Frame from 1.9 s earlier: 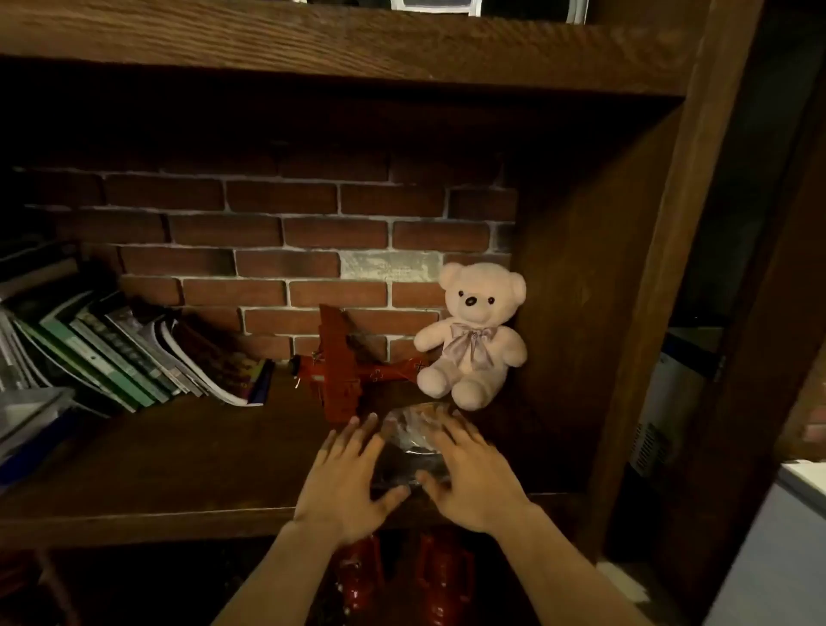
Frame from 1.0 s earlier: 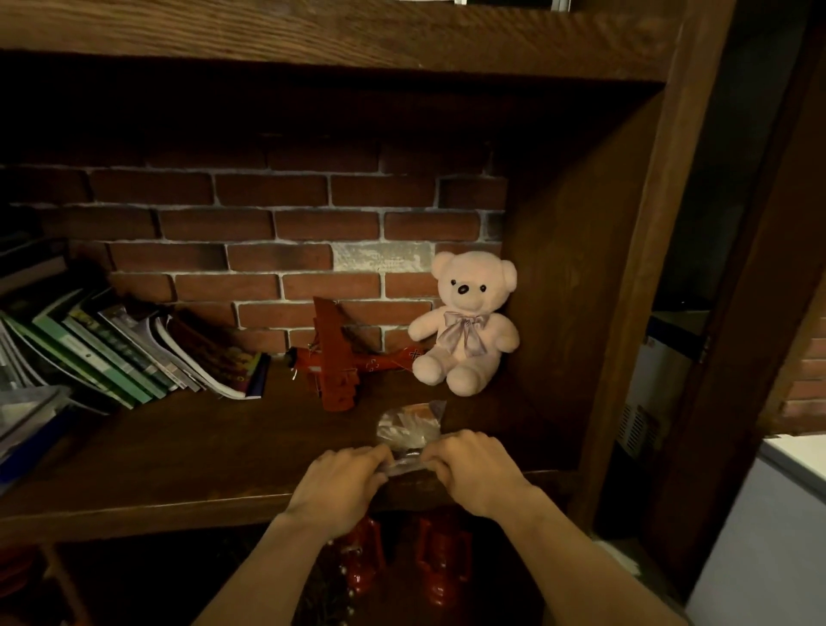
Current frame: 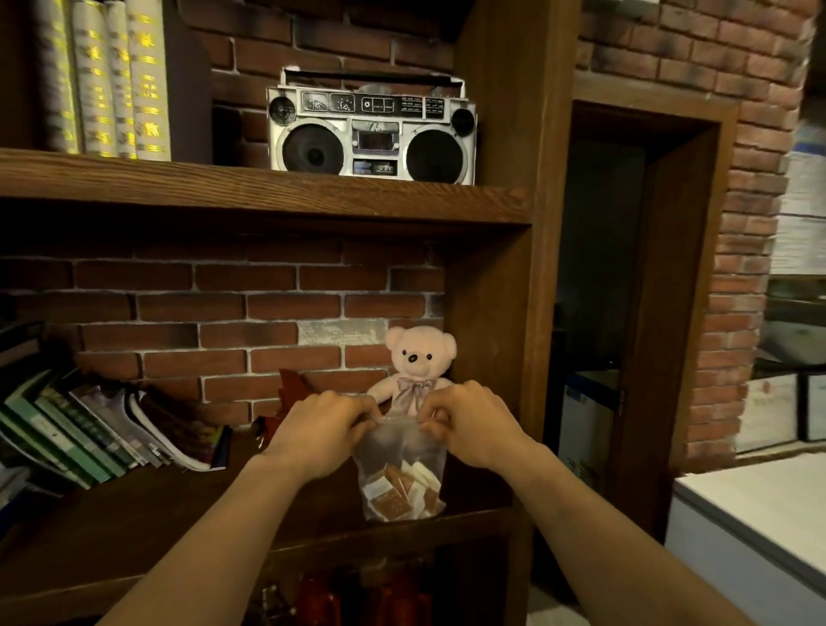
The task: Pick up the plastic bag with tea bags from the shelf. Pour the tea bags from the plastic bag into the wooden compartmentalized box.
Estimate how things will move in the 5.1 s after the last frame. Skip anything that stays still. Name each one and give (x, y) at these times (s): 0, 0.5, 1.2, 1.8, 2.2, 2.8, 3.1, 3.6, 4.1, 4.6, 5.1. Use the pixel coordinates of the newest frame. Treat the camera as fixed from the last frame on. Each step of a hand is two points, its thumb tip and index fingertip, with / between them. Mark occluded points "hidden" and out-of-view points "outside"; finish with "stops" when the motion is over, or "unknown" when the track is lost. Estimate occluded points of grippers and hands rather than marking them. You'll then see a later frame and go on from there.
clear plastic zip bag: (401, 470) (485, 545) outside hidden hidden hidden hidden hidden hidden hidden hidden
bunch of orange tea bags: (403, 492) (484, 578) outside hidden hidden hidden hidden hidden hidden hidden hidden
left hand: (371, 422)/(378, 421) (457, 470)/(466, 475) outside unknown
right hand: (425, 422)/(417, 422) (525, 480)/(513, 485) outside unknown

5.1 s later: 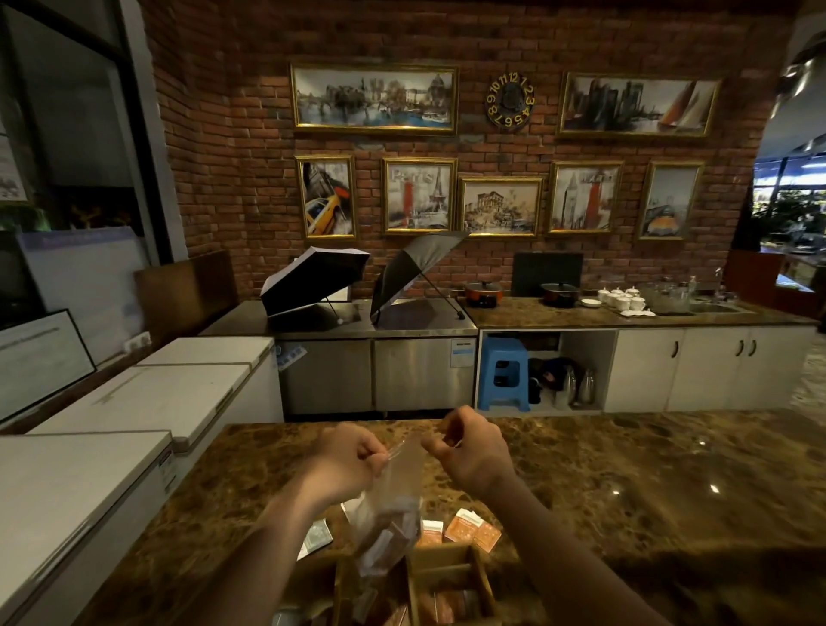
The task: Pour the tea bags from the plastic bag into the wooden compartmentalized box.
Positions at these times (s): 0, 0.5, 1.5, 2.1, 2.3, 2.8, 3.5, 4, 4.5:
clear plastic zip bag: (390, 510) (409, 518) (399, 497) (412, 452) (417, 447) (389, 465) (408, 531) (409, 538) (386, 544)
bunch of orange tea bags: (387, 538) (409, 537) (398, 522) (400, 482) (420, 481) (418, 498) (446, 525) (437, 528) (412, 510)
left hand: (384, 455)/(389, 465) (399, 451)/(406, 458) (370, 438)/(365, 438) (395, 402)/(395, 404) (390, 389)/(389, 393) (351, 415)/(355, 415) (391, 452)/(388, 426) (420, 525)/(429, 470) (404, 510)/(389, 460)
right hand: (420, 438)/(437, 434) (399, 441)/(407, 448) (434, 441)/(444, 443) (436, 510)/(441, 477) (429, 503)/(426, 466) (425, 498)/(426, 481) (431, 496)/(438, 488) (419, 501)/(428, 486) (428, 525)/(420, 483)

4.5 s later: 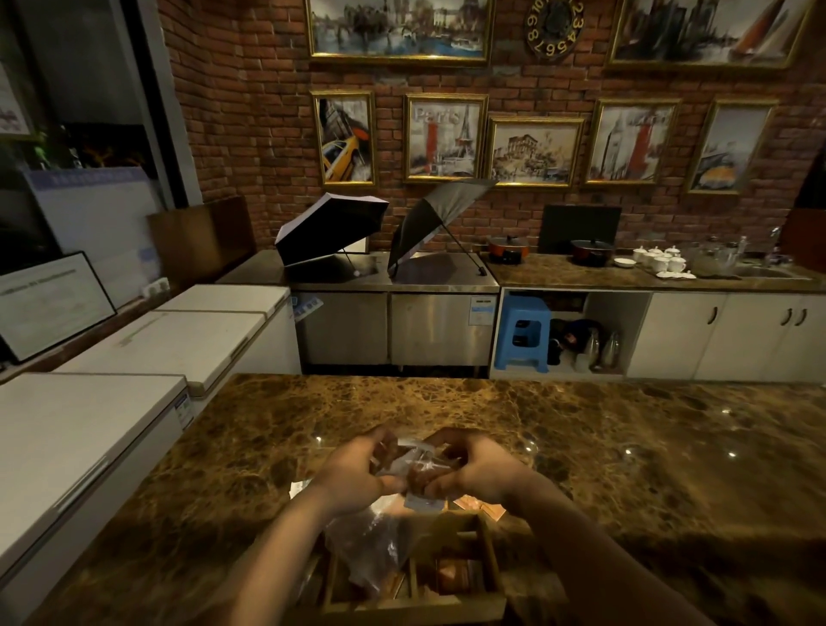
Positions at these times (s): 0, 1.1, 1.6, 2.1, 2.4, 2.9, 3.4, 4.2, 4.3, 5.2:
clear plastic zip bag: (385, 514) (381, 525) (383, 505) (387, 499) (388, 498) (417, 451) (461, 496) (463, 478) (462, 461) (523, 446)
bunch of orange tea bags: (416, 478) (398, 498) (390, 514) (384, 535) (382, 552) (379, 568) stops
left hand: (406, 480)/(393, 424) (379, 463)/(380, 443) (374, 458)/(371, 454) (371, 452)/(377, 443) (377, 448)/(378, 439) (402, 407)/(402, 399) (449, 454)/(441, 442) (445, 428)/(442, 421) (448, 420)/(443, 409) (494, 431)/(482, 404)
right hand: (431, 497)/(425, 451) (406, 467)/(408, 458) (402, 449)/(402, 445) (402, 448)/(411, 420) (400, 493)/(422, 414) (423, 452)/(430, 414) (470, 497)/(472, 465) (475, 457)/(471, 440) (476, 447)/(473, 431) (577, 486)/(580, 458)

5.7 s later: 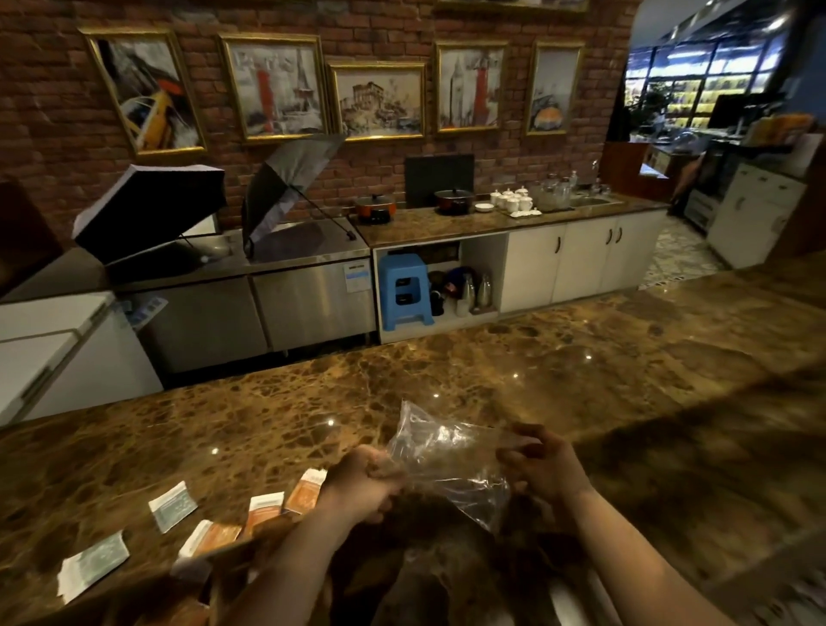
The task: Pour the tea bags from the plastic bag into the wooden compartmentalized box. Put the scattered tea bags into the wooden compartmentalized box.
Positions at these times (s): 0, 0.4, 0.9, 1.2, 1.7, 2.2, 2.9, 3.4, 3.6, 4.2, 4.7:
clear plastic zip bag: (452, 462) (476, 498) (498, 489) stops
orange and white tea bag: (209, 538) (209, 538) (209, 538) (209, 538) (209, 538) (209, 538) (228, 541) (203, 549) (202, 605) outside outside
orange and white tea bag: (333, 495) (333, 495) (333, 495) (333, 495) (333, 495) (333, 495) (322, 498) (285, 535) (281, 582) (291, 586) (291, 586)
left hand: (413, 473)/(398, 465) (418, 490)/(402, 487) (220, 493)/(221, 464) (168, 588)/(185, 546) outside/(202, 602) (190, 516)/(205, 489) (206, 534)/(228, 508) (188, 539)/(190, 511) (178, 599)/(180, 560) (224, 498)/(230, 463) (276, 505)/(290, 479)
right hand: (502, 465)/(509, 438) (530, 453)/(544, 439) (378, 479)/(393, 470) (273, 561)/(262, 520) outside/(240, 554) (302, 499)/(296, 473) (297, 490)/(292, 471) (279, 514)/(262, 517) (265, 563)/(248, 549) (317, 493)/(306, 466) (317, 498)/(309, 462)

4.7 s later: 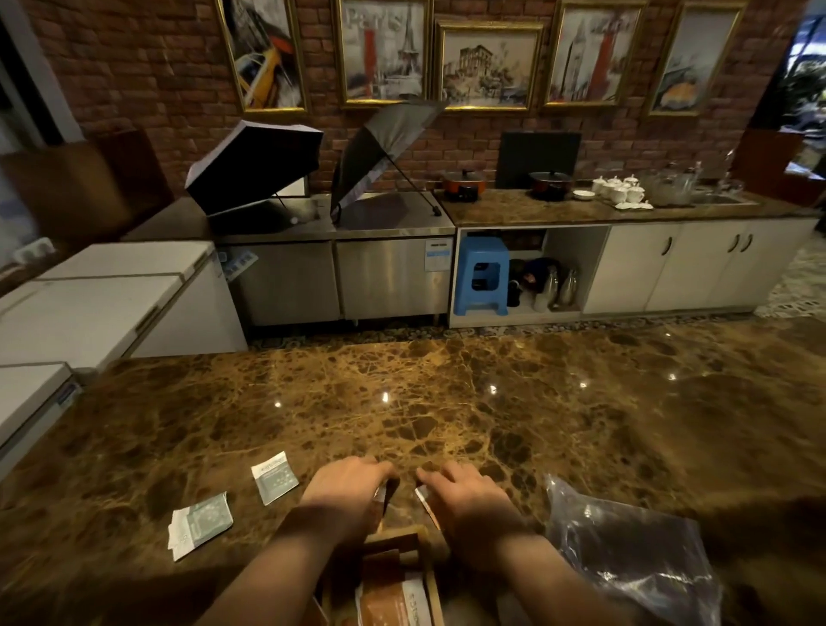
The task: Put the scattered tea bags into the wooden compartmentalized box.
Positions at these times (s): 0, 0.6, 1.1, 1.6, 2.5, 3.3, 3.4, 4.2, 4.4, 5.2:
orange and white tea bag: (379, 498) (310, 494) outside (302, 623) stops
orange and white tea bag: (427, 502) (401, 499) (380, 612) (389, 598) stops
green and white tea bag: (274, 478) (274, 478) (274, 478) (274, 478) (257, 487) (188, 571) (190, 582) outside stops
green and white tea bag: (204, 521) (204, 521) (204, 521) (204, 521) (192, 517) (134, 625) outside outside stops
green and white tea bag: (183, 533) (183, 533) (183, 533) (183, 533) (183, 533) (183, 533) (183, 533) (183, 533) (183, 533) (182, 511)
left hand: (384, 504)/(398, 476) (313, 495)/(328, 476) (303, 608)/(310, 557) (196, 517)/(192, 496) (180, 529)/(180, 501) outside/(112, 597) outside/(107, 622) (80, 590)/(77, 522) (91, 580)/(80, 515) (100, 566)/(90, 505)
right hand: (429, 506)/(419, 461) (413, 495)/(402, 480) (373, 582)/(371, 538) (325, 480)/(318, 468) (264, 482)/(252, 475) (193, 559)/(178, 541) (197, 568)/(179, 549) (190, 544)/(187, 519) (181, 530)/(190, 497) (176, 511)/(171, 487)

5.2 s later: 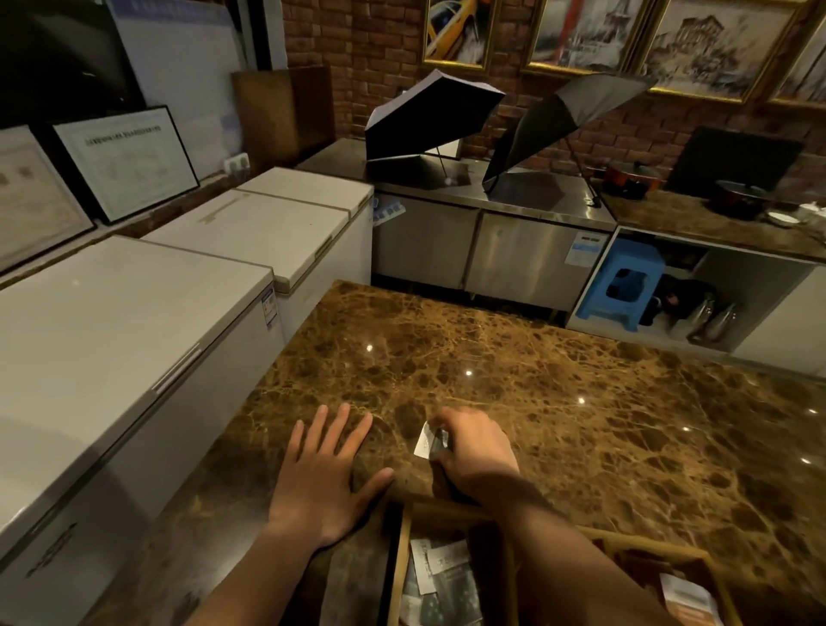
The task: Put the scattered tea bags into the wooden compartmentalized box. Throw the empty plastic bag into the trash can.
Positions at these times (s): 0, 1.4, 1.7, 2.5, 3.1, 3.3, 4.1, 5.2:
green and white tea bag: (432, 441) (459, 564) (459, 564) hidden hidden hidden hidden hidden
left hand: (390, 468)/(368, 409) (390, 468)/(367, 411) (454, 434)/(424, 413) outside outside outside outside unknown
right hand: (439, 441)/(429, 417) (612, 494)/(609, 477) (819, 571)/(806, 555) outside outside outside outside unknown

